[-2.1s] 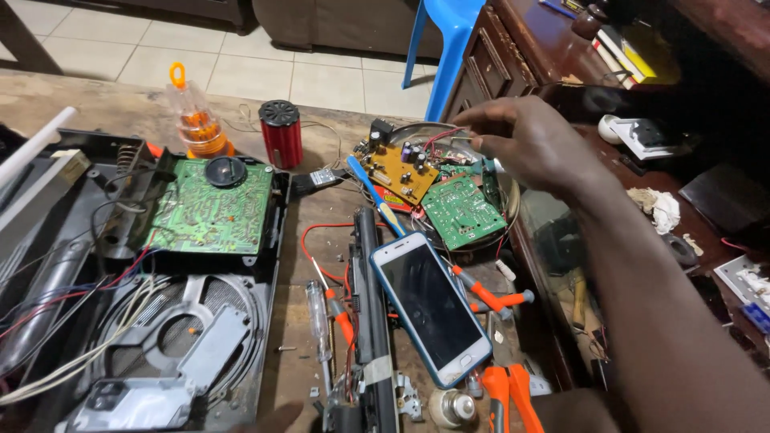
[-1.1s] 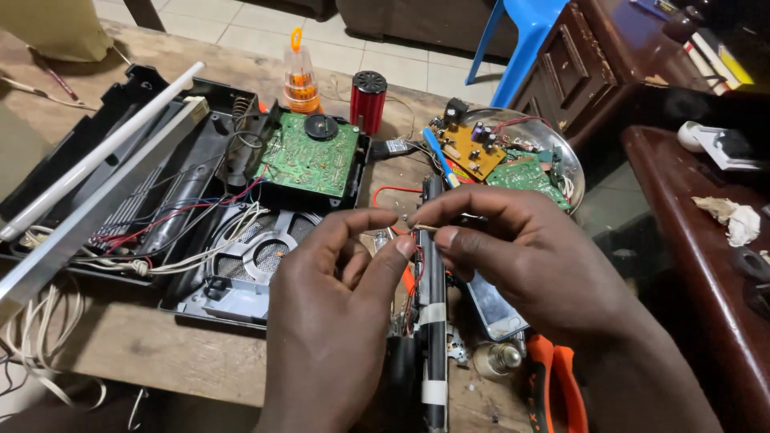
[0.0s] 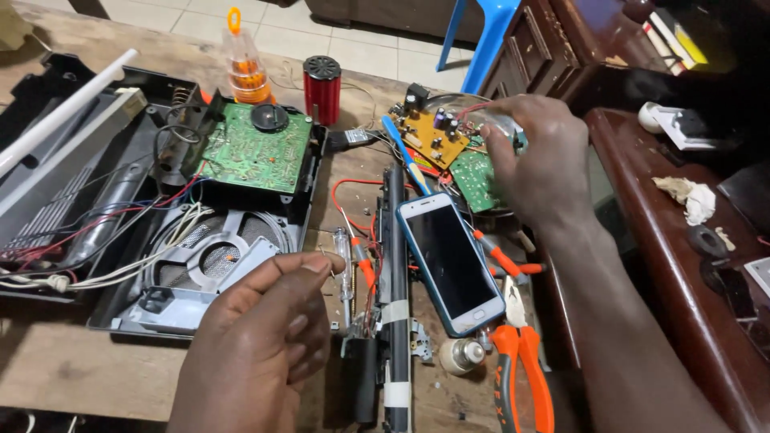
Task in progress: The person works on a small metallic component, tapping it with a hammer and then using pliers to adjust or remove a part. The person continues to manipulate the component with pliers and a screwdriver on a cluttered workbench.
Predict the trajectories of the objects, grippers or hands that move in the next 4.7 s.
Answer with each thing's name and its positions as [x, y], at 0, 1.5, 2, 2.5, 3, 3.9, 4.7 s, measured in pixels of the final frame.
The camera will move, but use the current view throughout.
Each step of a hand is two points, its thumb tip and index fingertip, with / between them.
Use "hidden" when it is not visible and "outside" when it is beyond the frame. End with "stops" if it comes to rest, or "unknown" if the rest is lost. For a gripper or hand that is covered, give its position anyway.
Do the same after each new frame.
small silver metal cap with pins: [330, 266] [300, 302] [326, 316] [322, 315] [327, 320] hidden [289, 327]
left hand: [330, 264]/[335, 268] [285, 301]/[313, 278] [303, 316]/[322, 288] [306, 326]/[313, 293] [313, 341]/[310, 309] [296, 343]/[307, 325] [282, 327]/[299, 316]
right hand: [471, 140]/[473, 132] [333, 328]/[357, 291] [320, 325]/[341, 306] [324, 327]/[333, 313] [324, 329]/[317, 302] [333, 346]/[297, 318] [590, 300]/[589, 315]

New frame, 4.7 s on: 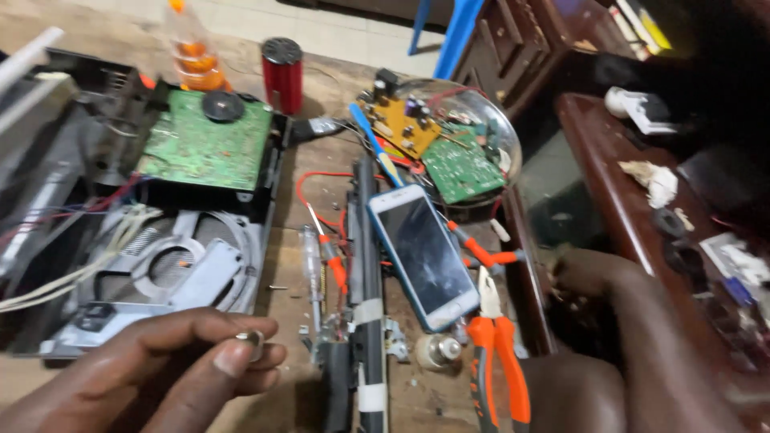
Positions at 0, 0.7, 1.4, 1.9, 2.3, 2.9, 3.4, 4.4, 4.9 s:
small silver metal cap with pins: [249, 344] [252, 365] [259, 342] [233, 346] [254, 347] [222, 395] outside outside outside
hammer with wooden handle: hidden hidden hidden [591, 256] [595, 311] outside [357, 307] [329, 352] [292, 373]
left hand: [241, 346]/[260, 331] [239, 387]/[253, 383] [254, 355]/[265, 328] [227, 348]/[238, 333] [251, 342]/[260, 334] [211, 398]/[222, 395] outside outside/[257, 399] outside
right hand: [562, 285]/[561, 300] [560, 285]/[568, 282] [575, 275]/[576, 254] [574, 281]/[593, 262] [592, 342]/[602, 311] outside [285, 431]/[360, 420] [269, 428]/[320, 419] outside

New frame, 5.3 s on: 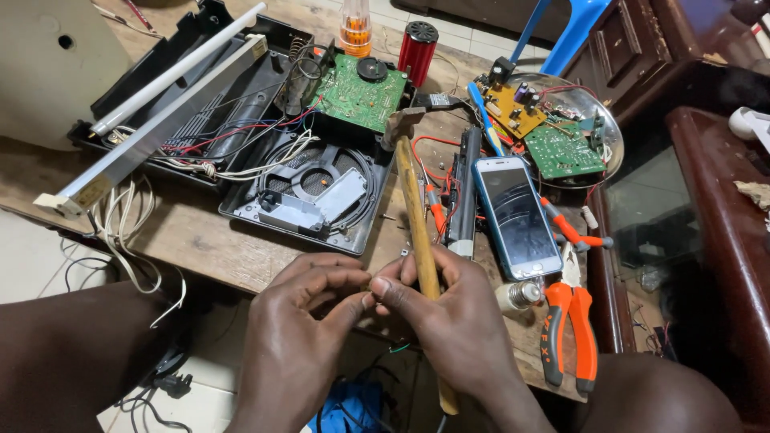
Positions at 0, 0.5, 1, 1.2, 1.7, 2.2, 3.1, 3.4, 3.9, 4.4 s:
hammer with wooden handle: [420, 241] [382, 232] [369, 224] [364, 225] [367, 224] [376, 224] [437, 311] [440, 311] [444, 311] hidden
left hand: [371, 295]/[373, 285] [343, 302]/[355, 289] [358, 300]/[358, 286] [355, 304]/[362, 282] [356, 300]/[358, 290] stops
right hand: [373, 282]/[403, 292] [366, 285]/[372, 295] [372, 284]/[369, 289] [364, 285]/[366, 285] [364, 286]/[372, 286] [365, 283]/[374, 276] [448, 377]/[446, 383] unknown

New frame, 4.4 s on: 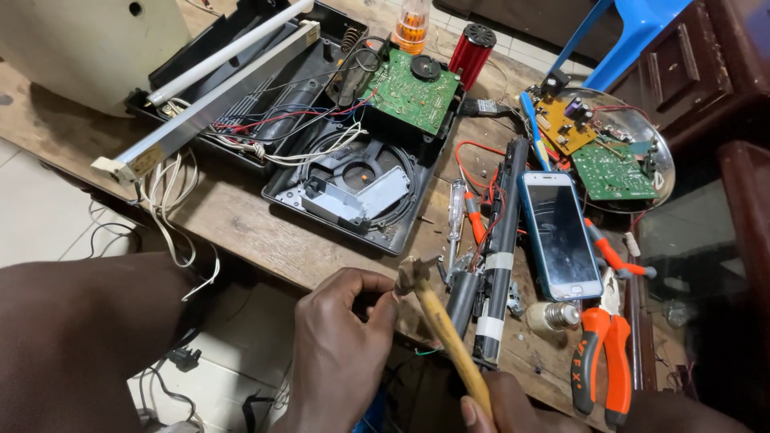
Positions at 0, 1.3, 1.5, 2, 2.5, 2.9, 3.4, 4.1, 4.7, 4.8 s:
small silver metal cap with pins: hidden [421, 279] [420, 282] [432, 286] [444, 284] [441, 280] [425, 269] [428, 276] [438, 282] [439, 290]
thin metal nail: hidden [432, 292] [432, 290] [440, 286] [447, 282] [451, 277] [456, 277] [452, 277] [456, 284] [452, 289]
hammer with wooden handle: hidden [511, 253] [510, 255] [526, 258] [527, 259] [548, 255] [553, 255] [553, 251] [547, 253] [535, 259]
left hand: [388, 299]/[391, 297] [406, 268]/[407, 272] [407, 269]/[407, 271] [426, 289]/[428, 287] [436, 292]/[447, 271] [443, 286]/[443, 271] [417, 270]/[421, 253] [419, 276]/[421, 263] [440, 295]/[445, 272] [434, 295]/[442, 281]

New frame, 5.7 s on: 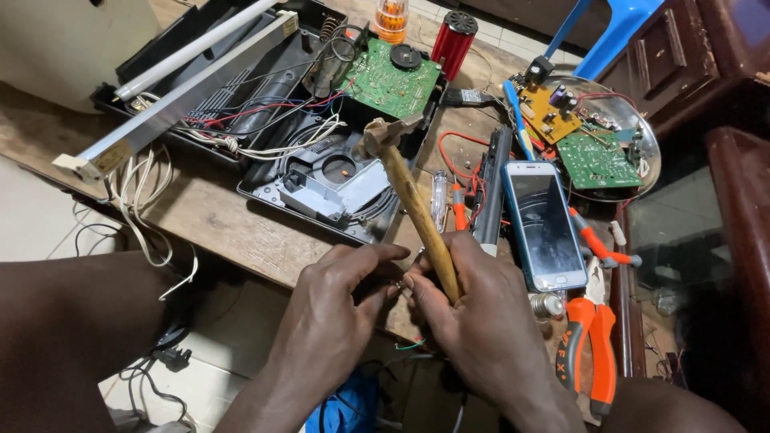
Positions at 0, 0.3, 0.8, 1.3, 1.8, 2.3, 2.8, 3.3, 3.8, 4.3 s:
small silver metal cap with pins: [396, 285] [393, 283] hidden hidden hidden hidden hidden hidden [438, 307] [447, 300]
hammer with wooden handle: [423, 223] [419, 220] [431, 221] [471, 310] [498, 286] [465, 304] [502, 272] [502, 274] [481, 264] [565, 243]
left hand: [389, 290]/[405, 249] [390, 288]/[399, 261] [397, 281]/[396, 278] [401, 278]/[393, 273] [395, 280]/[393, 275] [404, 282]/[393, 273] [399, 279]/[393, 278] [399, 280]/[392, 276] [430, 310]/[433, 302] [448, 309]/[451, 286]
right hand: [413, 278]/[429, 273] [408, 277]/[424, 270] [423, 275]/[439, 284] [491, 361]/[493, 313] [500, 361]/[502, 337] [490, 362]/[497, 343] [484, 354]/[488, 342] [483, 326]/[486, 330] [465, 313]/[461, 303] [496, 289]/[508, 284]

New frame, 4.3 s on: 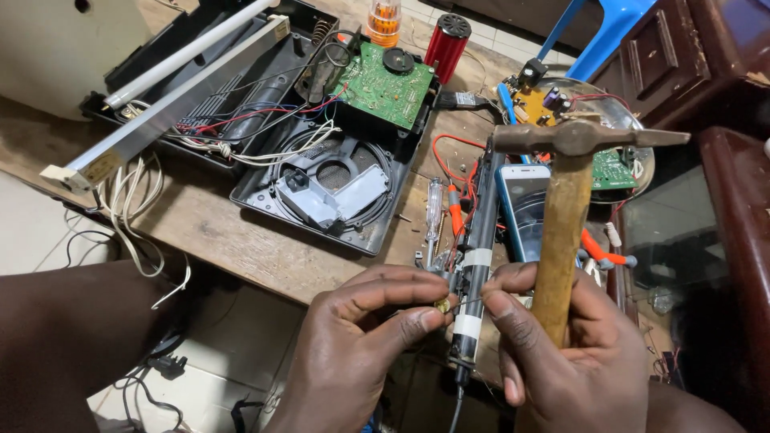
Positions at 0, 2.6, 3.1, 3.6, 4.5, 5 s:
small silver metal cap with pins: [442, 306] hidden hidden hidden [422, 255] [422, 255]
hammer with wooden handle: [559, 247] hidden hidden hidden [656, 344] [656, 344]
right hand: [491, 294]/[503, 289] [681, 346]/[677, 351] [661, 334]/[666, 325] [634, 357]/[636, 366] outside/[755, 293] outside

